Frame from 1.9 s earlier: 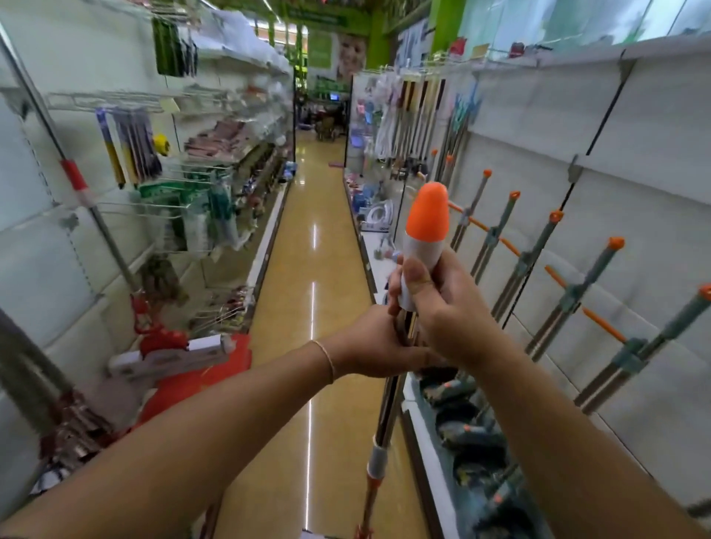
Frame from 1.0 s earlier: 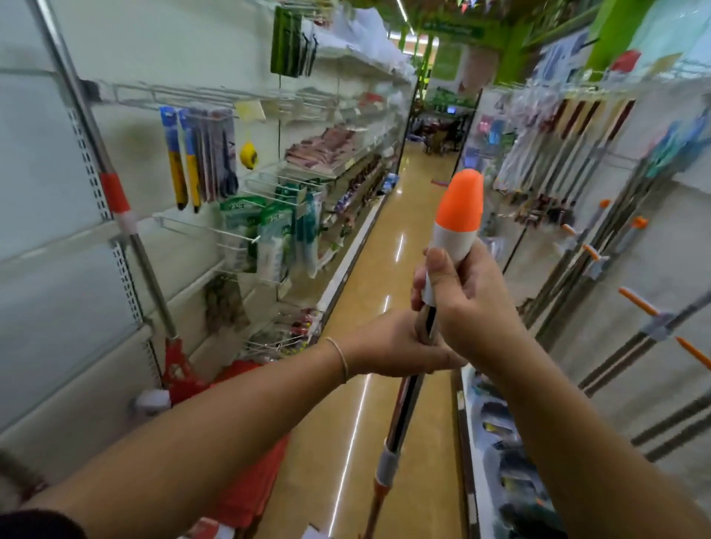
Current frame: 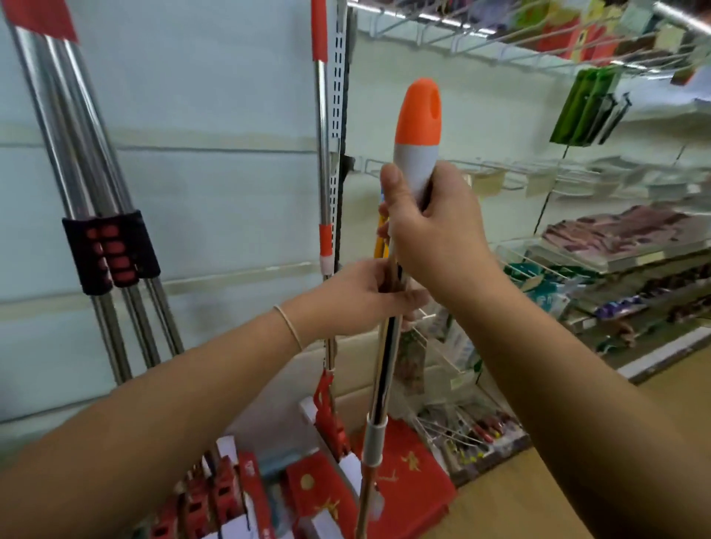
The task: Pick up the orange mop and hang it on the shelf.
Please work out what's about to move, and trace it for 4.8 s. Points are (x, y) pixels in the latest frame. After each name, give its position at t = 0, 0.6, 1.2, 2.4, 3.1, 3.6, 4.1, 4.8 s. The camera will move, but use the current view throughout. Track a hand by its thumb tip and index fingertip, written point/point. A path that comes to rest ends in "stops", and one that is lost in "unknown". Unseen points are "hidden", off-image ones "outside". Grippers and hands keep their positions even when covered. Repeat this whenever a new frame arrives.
orange mop with white collar: (383, 372) (329, 274) (354, 179) (350, 155) (330, 182) (325, 195) (324, 204) (319, 255)
left hand: (430, 292)/(418, 303) (360, 212)/(358, 228) (378, 115)/(374, 118) (367, 92)/(367, 94) (345, 96)/(337, 126) (337, 98)/(326, 132) (333, 109)/(325, 137) (322, 243)/(314, 241)
right hand: (383, 162)/(398, 186) (326, 120)/(337, 144) (349, 6)/(364, 44) outside/(360, 11) (315, 14)/(334, 32) (313, 18)/(328, 36) (310, 17)/(327, 40) (315, 175)/(326, 184)

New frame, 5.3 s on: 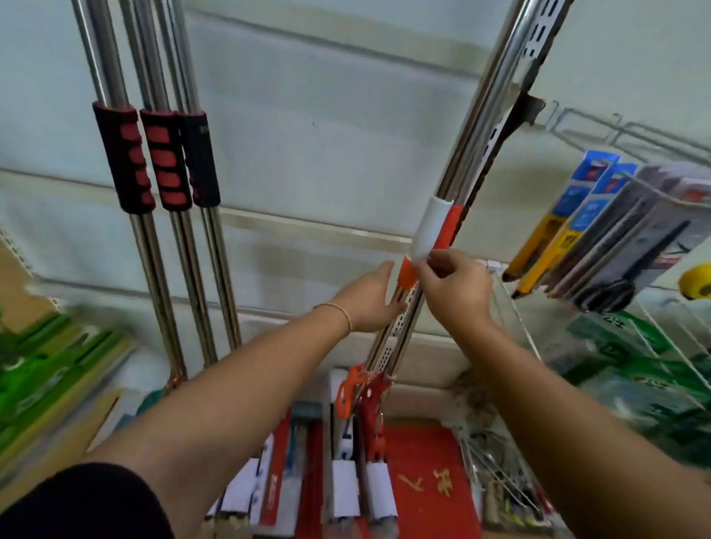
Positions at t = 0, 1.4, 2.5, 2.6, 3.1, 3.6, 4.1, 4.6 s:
orange mop with white collar: (422, 244) (389, 307) (387, 323) (386, 324) (385, 328) (384, 325) (385, 324) (393, 318)
red mop with slim steel handle: (447, 233) (410, 309) (423, 297) (420, 297) (401, 307) (399, 307) (408, 285) (408, 285)
left hand: (408, 304)/(390, 260) (372, 385)/(376, 367) (367, 401)/(361, 402) (368, 401)/(362, 402) (366, 403)/(367, 400) (367, 401)/(366, 400) (370, 399)/(374, 392) (379, 397)/(379, 389)
right hand: (416, 256)/(422, 253) (371, 387)/(380, 383) (392, 381)/(395, 364) (395, 377)/(395, 361) (387, 358)/(384, 351) (384, 354)/(391, 343) (354, 434)/(351, 406) (356, 417)/(365, 402)

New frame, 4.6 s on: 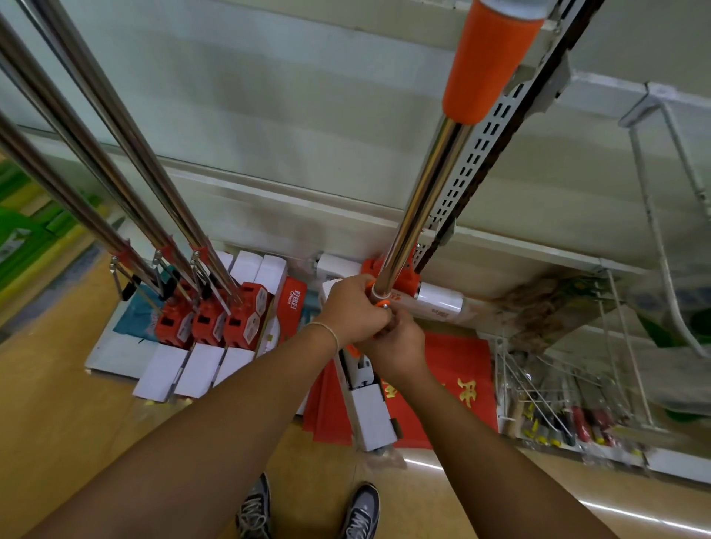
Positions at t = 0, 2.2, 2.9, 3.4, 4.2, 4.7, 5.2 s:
orange mop with white collar: (424, 194) (456, 143) (456, 161) (518, 10) stops
left hand: (388, 313)/(389, 303) (431, 225)/(422, 219) (397, 257)/(382, 237) (337, 237)/(343, 222) (273, 129)/(287, 100) (44, 87)/(103, 38) outside
right hand: (355, 332)/(372, 313) (391, 271)/(401, 268) (399, 268)/(417, 277) (398, 276)/(436, 271) (412, 196)/(480, 151) (276, 162)/(372, 88) outside/(80, 93)

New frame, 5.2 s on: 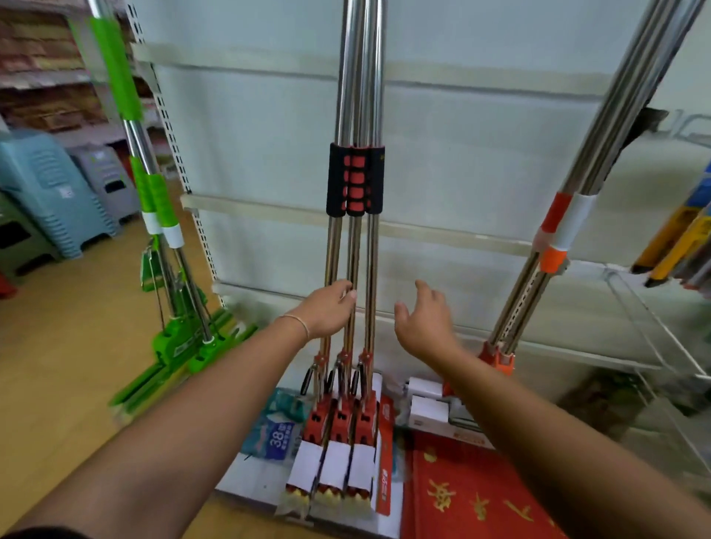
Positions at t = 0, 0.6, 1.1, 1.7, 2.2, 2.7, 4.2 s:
red sponge mop with black foam grip: (336, 211) (336, 211) (333, 253) (335, 258) (335, 258) (312, 254) (301, 247)
red sponge mop with black foam grip: (355, 211) (355, 211) (355, 211) (346, 255) (342, 256) (323, 254) (314, 252)
red sponge mop with black foam grip: (374, 211) (374, 211) (374, 211) (364, 263) (365, 265) (353, 264) (355, 278)
left hand: (355, 290)/(352, 284) (334, 324)/(323, 317) (345, 337)/(335, 335) (347, 353)/(354, 331) (349, 355)/(360, 338) (328, 336)/(334, 339) (309, 351)/(316, 354)
right hand: (399, 301)/(420, 279) (365, 336)/(387, 322) (356, 361)/(375, 365) (357, 366)/(372, 357) (358, 366)/(369, 356) (346, 366)/(353, 356) (338, 336)/(338, 330)

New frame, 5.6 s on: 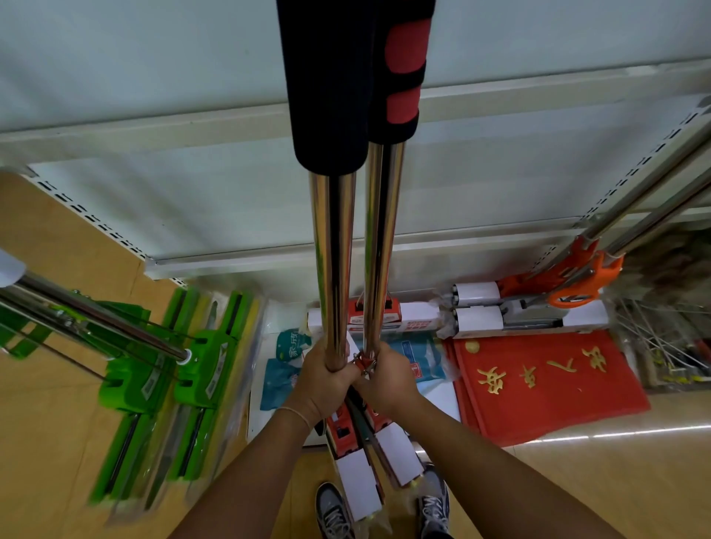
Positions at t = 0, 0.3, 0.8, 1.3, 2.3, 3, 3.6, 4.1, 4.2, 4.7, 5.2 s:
red sponge mop with black foam grip: (333, 244) (331, 252) (319, 261) (321, 266) (335, 250) (366, 238) (405, 204) (402, 193) (403, 186) (401, 150) (396, 130)
red sponge mop with black foam grip: (380, 233) (392, 229) (388, 207) (373, 189) (376, 125) stops
left hand: (361, 365)/(351, 360) (350, 367)/(345, 376) (339, 378)/(328, 392) (330, 387)/(316, 401) (344, 377)/(335, 394) (378, 342)/(372, 347) (412, 285)/(398, 288) (411, 267)/(395, 260) (413, 266)/(398, 266) (407, 245)/(399, 243) (398, 224)/(393, 245)
right hand: (353, 369)/(360, 356) (364, 362)/(372, 347) (364, 334)/(375, 311) (363, 319)/(361, 294) (315, 439)/(323, 409) (338, 396)/(349, 373) (378, 354)/(374, 348) (382, 332)/(382, 327) (405, 305)/(403, 293) (414, 125)/(423, 79) (407, 108)/(406, 70)

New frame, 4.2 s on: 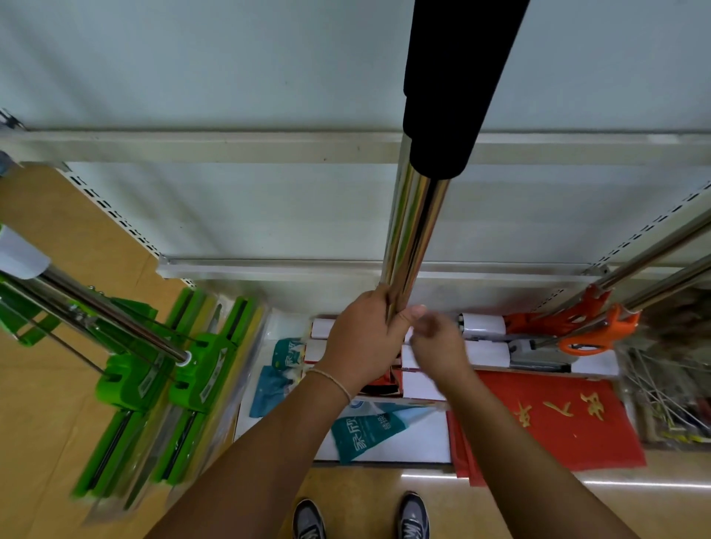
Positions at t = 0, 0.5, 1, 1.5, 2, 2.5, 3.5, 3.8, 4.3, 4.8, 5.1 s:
red sponge mop with black foam grip: (422, 228) (428, 206) (424, 184) (431, 184) (413, 192) stops
left hand: (422, 301)/(407, 298) (418, 281)/(411, 278) (412, 259)/(404, 278) (409, 272)/(406, 280) (374, 300)/(371, 263) (345, 317)/(353, 265) outside outside outside outside (18, 307)/(26, 253)
right hand: (409, 334)/(407, 322) (441, 181)/(454, 137) (435, 162)/(438, 125) (424, 179)/(415, 164) (420, 258)/(448, 225) (411, 304)/(444, 253) (85, 431)/(147, 324) outside outside (47, 332)/(125, 291) (57, 304)/(98, 306)

